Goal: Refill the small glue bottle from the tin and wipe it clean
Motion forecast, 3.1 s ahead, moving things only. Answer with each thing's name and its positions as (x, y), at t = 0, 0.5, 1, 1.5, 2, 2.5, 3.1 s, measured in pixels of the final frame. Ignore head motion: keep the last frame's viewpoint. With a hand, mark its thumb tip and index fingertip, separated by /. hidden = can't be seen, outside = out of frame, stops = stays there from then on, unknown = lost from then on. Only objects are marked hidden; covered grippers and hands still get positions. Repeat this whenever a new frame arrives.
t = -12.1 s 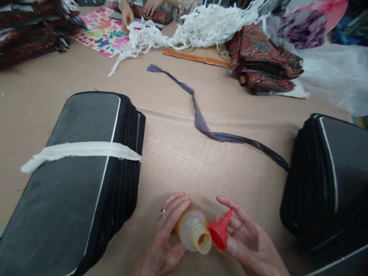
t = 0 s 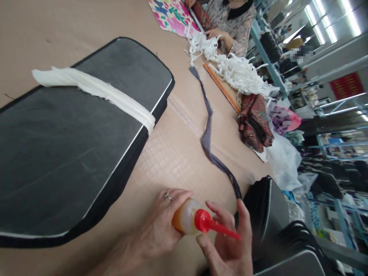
small translucent glue bottle: (186, 217) (208, 235) (220, 263) outside hidden (234, 230) hidden
red nozzle cap: (209, 223) (265, 259) outside (315, 254) hidden (253, 209) hidden
left hand: (189, 226)/(194, 194) outside/(219, 203) outside/(235, 221) unknown
right hand: (206, 235)/(241, 204) outside/(290, 216) outside/(297, 222) unknown

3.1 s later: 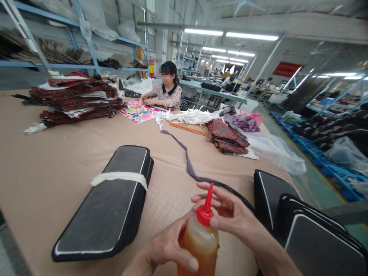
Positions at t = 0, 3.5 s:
small translucent glue bottle: (199, 248) (194, 257)
red nozzle cap: (206, 211) (197, 211)
left hand: outside/(216, 229) (171, 252)/(214, 244)
right hand: (210, 220)/(198, 185) (226, 236)/(212, 189)

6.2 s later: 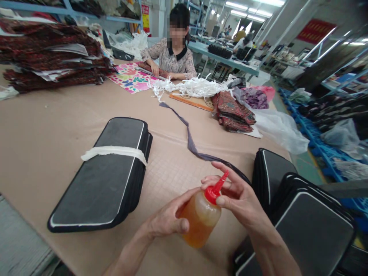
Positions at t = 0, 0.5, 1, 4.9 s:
small translucent glue bottle: (200, 219) (191, 234) (189, 240) hidden
red nozzle cap: (214, 191) (213, 208) (208, 213) hidden
left hand: (187, 226)/(209, 190) (191, 217)/(215, 208) (193, 237)/(212, 219) unknown
right hand: (216, 199)/(213, 164) (218, 219)/(209, 175) (214, 224)/(203, 182) outside

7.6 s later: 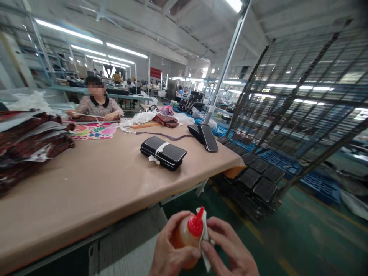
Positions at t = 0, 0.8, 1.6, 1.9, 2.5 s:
small translucent glue bottle: (187, 238) (221, 174) (209, 145) (199, 144) (197, 148)
red nozzle cap: (196, 223) (218, 165) (204, 142) (196, 142) (196, 148)
small white cloth scrap: (205, 238) (232, 155) (221, 134) (207, 134) (198, 141)
left hand: (199, 257)/(190, 216) (227, 172)/(214, 166) (210, 143)/(202, 144) (201, 142)/(194, 144) (200, 147)/(192, 148)
right hand: (205, 242)/(198, 232) (231, 167)/(226, 164) (220, 140)/(219, 139) (207, 139)/(206, 139) (197, 146)/(197, 147)

